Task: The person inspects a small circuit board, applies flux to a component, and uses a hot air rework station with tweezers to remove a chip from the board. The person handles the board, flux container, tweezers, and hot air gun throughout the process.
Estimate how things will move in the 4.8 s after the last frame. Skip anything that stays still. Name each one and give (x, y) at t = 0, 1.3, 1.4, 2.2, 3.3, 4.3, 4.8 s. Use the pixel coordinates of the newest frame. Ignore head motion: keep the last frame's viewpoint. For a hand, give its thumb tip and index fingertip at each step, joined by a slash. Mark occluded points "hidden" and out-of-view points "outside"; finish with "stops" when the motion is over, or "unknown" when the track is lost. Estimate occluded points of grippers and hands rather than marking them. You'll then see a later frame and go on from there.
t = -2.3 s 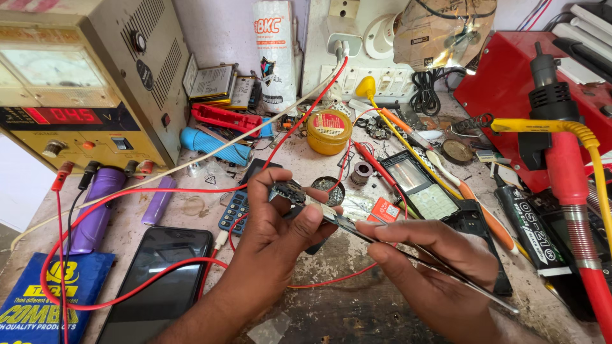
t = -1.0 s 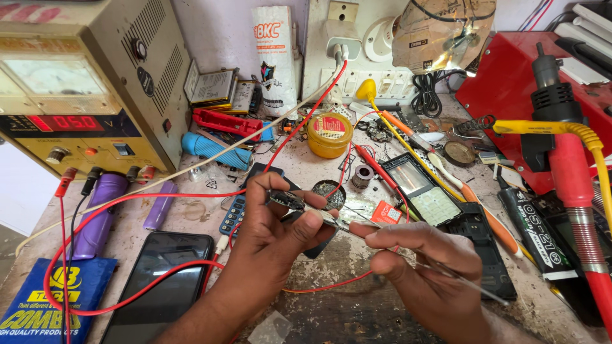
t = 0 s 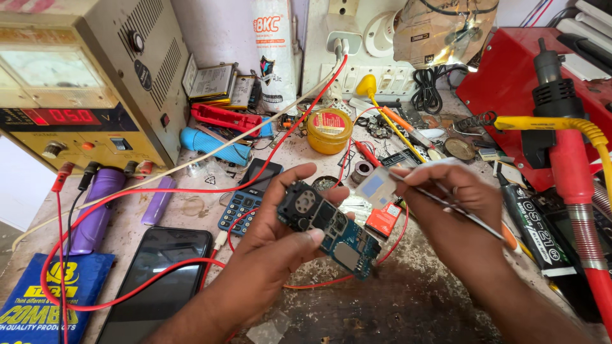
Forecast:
blue phone circuit board: (329, 228) (330, 204) (326, 206) (309, 204) (298, 203) (328, 211) (315, 237)
long metal tweezers: (447, 206) (425, 234) (420, 235) (447, 235) (431, 272) (431, 240) (435, 253)
metal shield cover with blue label: (376, 187) hidden hidden hidden (342, 238) (342, 238) hidden
small silver shield cover: (345, 255) (332, 235) (332, 242) (329, 229) (334, 211) (339, 216) (342, 218)
left hand: (315, 238)/(311, 171) (311, 210)/(319, 175) (325, 229)/(315, 175) (307, 217)/(301, 170) (316, 219)/(288, 191) (334, 229)/(321, 207) (325, 229)/(310, 199)
right hand: (401, 188)/(407, 180) (378, 234)/(387, 223) (369, 233)/(373, 220) (395, 246)/(387, 215) (370, 244)/(388, 242) (373, 228)/(385, 218) (369, 237)/(379, 227)

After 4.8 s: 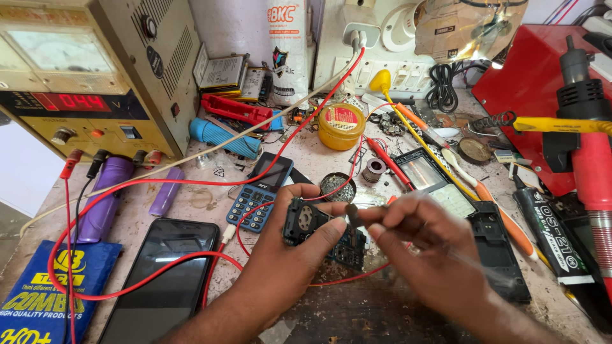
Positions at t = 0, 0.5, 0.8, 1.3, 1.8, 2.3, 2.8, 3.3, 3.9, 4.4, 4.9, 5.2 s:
blue phone circuit board: (325, 234) (317, 229) (314, 224) (350, 206) (358, 201) stops
long metal tweezers: (449, 254) (435, 235) (443, 262) (465, 260) (457, 267) (449, 262) stops
left hand: (336, 226)/(321, 195) (322, 204)/(322, 198) (321, 203)/(317, 187) (336, 227)/(344, 193) (334, 223)/(353, 186) (332, 225)/(354, 195) stops
right hand: (380, 236)/(391, 226) (386, 219)/(377, 198) (374, 253)/(362, 243) (403, 232)/(394, 213) (396, 251)/(391, 215) stops

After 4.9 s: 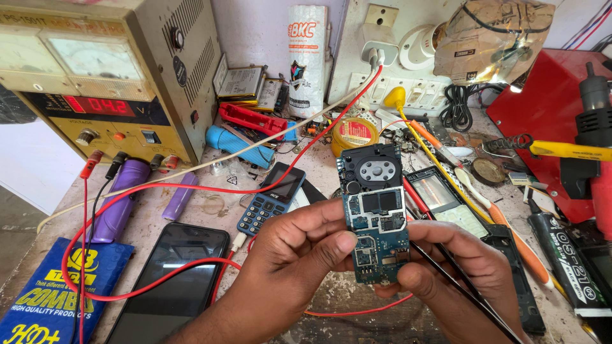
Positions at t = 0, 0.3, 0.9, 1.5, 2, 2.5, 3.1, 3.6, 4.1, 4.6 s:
blue phone circuit board: (376, 214) (378, 213) (378, 213) (379, 214) (380, 213) (379, 213) (377, 211) (379, 202) (382, 199) (387, 200)
long metal tweezers: (464, 286) (465, 286) (464, 286) (463, 287) (461, 284) (461, 284) (461, 285) (458, 279) stops
left hand: (351, 239)/(373, 210) (353, 240)/(375, 214) (350, 238)/(371, 201) (351, 242)/(371, 206) (354, 246)/(369, 205) (353, 244)/(370, 204) (348, 237)/(362, 200) (350, 241)/(362, 191) (353, 244)/(356, 176) (357, 247)/(366, 170)
right hand: (407, 270)/(402, 233) (410, 270)/(405, 231) (409, 273)/(407, 231) (410, 273)/(405, 235) (407, 267)/(404, 229) (407, 267)/(401, 230) (407, 268)/(400, 227) stops

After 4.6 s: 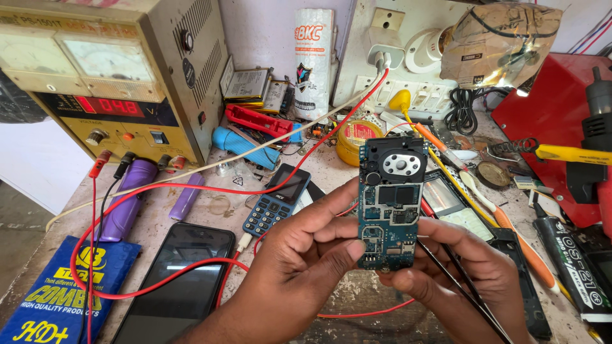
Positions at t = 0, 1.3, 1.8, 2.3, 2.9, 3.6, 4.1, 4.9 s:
blue phone circuit board: (391, 204) (393, 196) (392, 195) (394, 193) (393, 192) (354, 203) (358, 207) (343, 228)
long metal tweezers: (459, 281) (459, 269) (461, 268) (464, 265) (463, 265) (471, 235) (399, 228) (382, 269)
left hand: (361, 250)/(371, 173) (367, 269)/(362, 175) (370, 264)/(365, 169) (368, 273)/(362, 170) (368, 275)/(360, 169) (349, 238)/(353, 196) (353, 247)/(358, 194) (345, 230)/(349, 208)
right hand: (401, 278)/(405, 227) (404, 280)/(423, 216) (405, 277)/(425, 216) (408, 276)/(427, 215) (411, 276)/(427, 229) (434, 218)/(418, 196) (392, 246)/(401, 191) (390, 237)/(386, 215)

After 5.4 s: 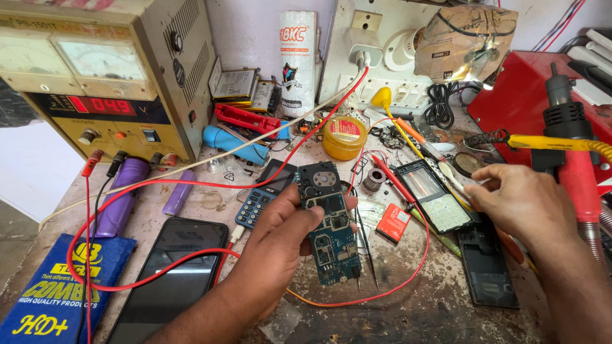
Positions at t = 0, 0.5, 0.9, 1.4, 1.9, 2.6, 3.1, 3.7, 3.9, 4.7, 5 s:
blue phone circuit board: (329, 224) (330, 230) (353, 239) (352, 216) (329, 213) (301, 206) (303, 205) (324, 215) (327, 217) (336, 218) (323, 204)
white and orange toothbrush: (480, 203) (492, 157) (435, 227) (447, 207) (403, 205) (393, 217) (394, 224) (398, 211) (397, 211) (380, 238) (400, 217)
left hand: (317, 209)/(336, 194) (315, 216)/(343, 195) (335, 220)/(361, 201) (357, 246)/(350, 187) (330, 211)/(316, 165) (296, 187)/(297, 173) (272, 159)/(342, 139) (257, 167)/(358, 166) (269, 169)/(351, 161) (295, 160)/(372, 157) (287, 154)/(351, 148)
right hand: (467, 193)/(479, 181) (486, 162)/(489, 145) (396, 237)/(394, 207) (425, 213)/(408, 183) (391, 221)/(390, 177) (391, 222)/(381, 210) (393, 229)/(386, 211) (404, 222)/(400, 206) (396, 223)/(392, 206) (386, 245)/(377, 233) (390, 226)/(387, 211)

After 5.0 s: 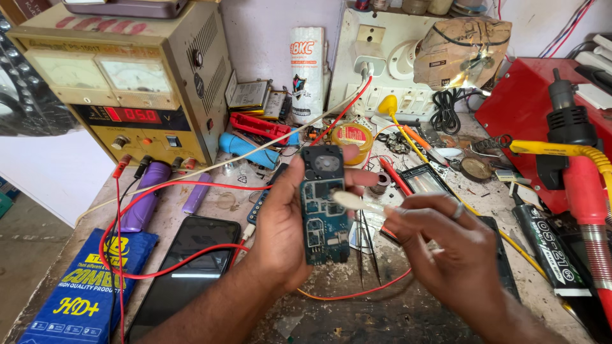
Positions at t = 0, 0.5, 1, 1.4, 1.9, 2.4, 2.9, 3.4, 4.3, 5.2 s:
blue phone circuit board: (324, 204) (317, 205) (304, 199) (316, 208) (305, 201) (322, 215) (283, 189) (255, 177) (311, 200) (316, 169)
white and orange toothbrush: (394, 214) (374, 229) (387, 225) (365, 248) (388, 240) (371, 260) (363, 238) (359, 254) (368, 258) (461, 197)
left hand: (291, 158)/(351, 152) (279, 160)/(337, 152) (266, 150)/(322, 144) (286, 156)/(342, 156) (266, 153)/(325, 146) (299, 159)/(353, 167) (237, 150)/(286, 136) (199, 145)/(249, 122) (269, 157)/(315, 151) (298, 168)/(280, 144)
right hand: (390, 225)/(386, 210) (380, 236)/(374, 225) (384, 230)/(376, 215) (377, 255)/(367, 246) (393, 246)/(382, 233) (385, 269)/(369, 257) (366, 246)/(359, 232) (359, 258)/(360, 246) (366, 267)/(358, 256) (389, 247)/(381, 236)

